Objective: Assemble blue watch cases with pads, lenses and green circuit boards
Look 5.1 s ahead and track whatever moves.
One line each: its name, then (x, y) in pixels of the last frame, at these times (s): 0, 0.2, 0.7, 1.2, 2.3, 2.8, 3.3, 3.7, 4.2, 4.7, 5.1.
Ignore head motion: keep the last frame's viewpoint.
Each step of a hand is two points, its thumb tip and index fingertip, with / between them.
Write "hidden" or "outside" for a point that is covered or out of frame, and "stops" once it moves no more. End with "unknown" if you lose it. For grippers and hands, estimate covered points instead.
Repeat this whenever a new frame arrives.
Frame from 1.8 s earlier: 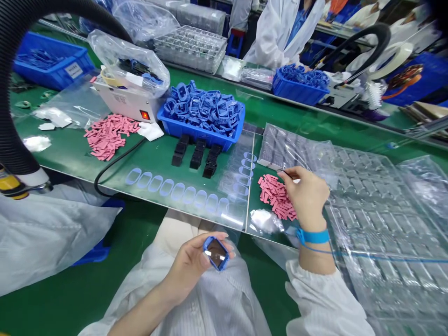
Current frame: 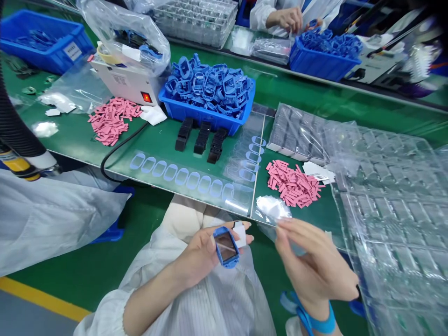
blue watch case: (225, 246) (220, 240) (207, 254) hidden (84, 200) (60, 200) (102, 233) (140, 249) (184, 243) (212, 244) (214, 244)
white rectangular pad: (239, 234) (234, 230) (230, 238) (171, 246) (96, 189) (82, 205) (138, 230) (197, 236) (252, 250) (216, 244) (214, 242)
left hand: (215, 237)/(240, 239) (209, 231)/(232, 231) (196, 243)/(224, 251) unknown
right hand: (275, 233)/(276, 233) (268, 225)/(264, 218) (247, 238)/(240, 246) (177, 250)/(162, 236) (94, 188)/(90, 189) (82, 203)/(76, 206) (141, 237)/(130, 221) (205, 236)/(179, 230) (253, 264)/(243, 242) (223, 255)/(217, 250) (247, 242)/(239, 225)

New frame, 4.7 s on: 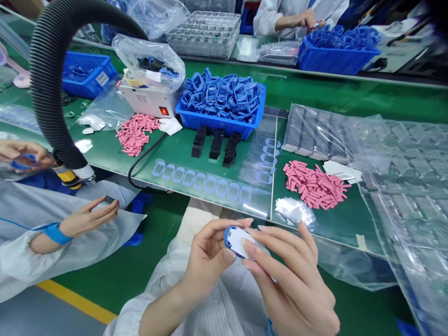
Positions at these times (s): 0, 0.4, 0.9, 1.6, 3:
white rectangular pad: (242, 243) (239, 240) (230, 239) (238, 239) (243, 236)
small pink strip: hidden hidden (292, 173) (261, 246) (256, 245)
left hand: (234, 251)/(237, 226) (229, 241)/(240, 228) (221, 236)/(233, 227) (227, 236)/(241, 225) (235, 240)/(241, 219)
right hand: (249, 254)/(243, 248) (272, 241)/(263, 225) (293, 180)/(288, 175) (271, 241)/(263, 246) (251, 254)/(258, 232)

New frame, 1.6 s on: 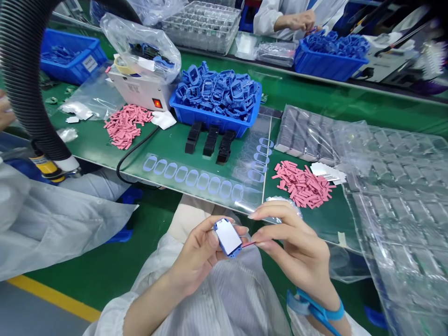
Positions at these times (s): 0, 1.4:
left hand: (217, 233)/(232, 223) (225, 238)/(231, 217)
right hand: (260, 239)/(253, 244) (240, 251)/(248, 229)

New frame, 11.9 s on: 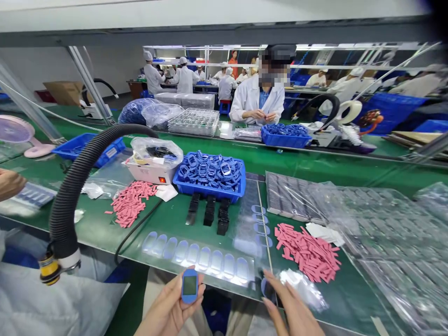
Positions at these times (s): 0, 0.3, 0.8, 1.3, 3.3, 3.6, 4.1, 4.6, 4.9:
blue watch case: (190, 286) (225, 296) (245, 311) (235, 291) (252, 322) (246, 320) (246, 318) (251, 324) (251, 329)
blue-rimmed oval lens: (266, 287) (274, 289) (298, 296) (291, 294) hidden hidden hidden hidden hidden
left hand: (187, 277)/(191, 268) (220, 284)/(223, 271) (234, 300)/(238, 280) (225, 281)/(229, 269) unknown
right hand: (263, 302)/(264, 274) (268, 274)/(261, 253) (312, 292)/(278, 278) (307, 300)/(274, 280) (250, 321)/(249, 318) (253, 317)/(249, 316) (254, 322)/(249, 314) (242, 330)/(253, 305) (261, 331)/(255, 322)

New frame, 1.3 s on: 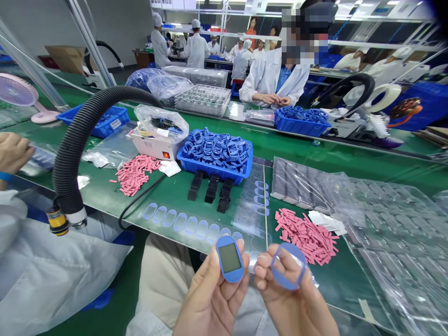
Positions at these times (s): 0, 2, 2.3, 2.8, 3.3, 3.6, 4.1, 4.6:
blue watch case: (230, 259) (245, 285) (239, 282) (239, 281) (243, 287) (242, 291) (240, 279) (242, 266)
right hand: (305, 272)/(272, 252) (243, 284)/(243, 281) (247, 281)/(243, 280) (247, 285)/(243, 278) (234, 291)/(247, 271) (252, 293)/(248, 286) (256, 290)/(246, 281) (244, 275)/(247, 258)

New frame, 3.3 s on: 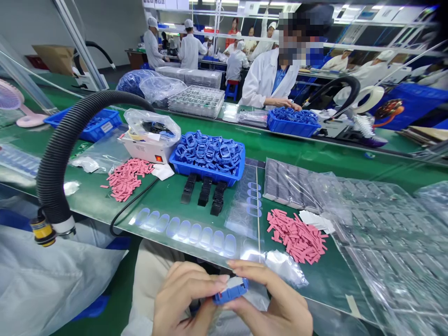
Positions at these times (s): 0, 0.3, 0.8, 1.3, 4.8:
blue watch case: (230, 292) (230, 296) (227, 285) (231, 271) hidden
left hand: (215, 289)/(225, 289) (222, 298)/(223, 295) (220, 291)/(221, 287) (225, 277)/(225, 276) unknown
right hand: (222, 297)/(234, 276) (239, 299)/(235, 292) (241, 296)/(233, 287) (233, 279)/(235, 263) (390, 180)/(398, 179)

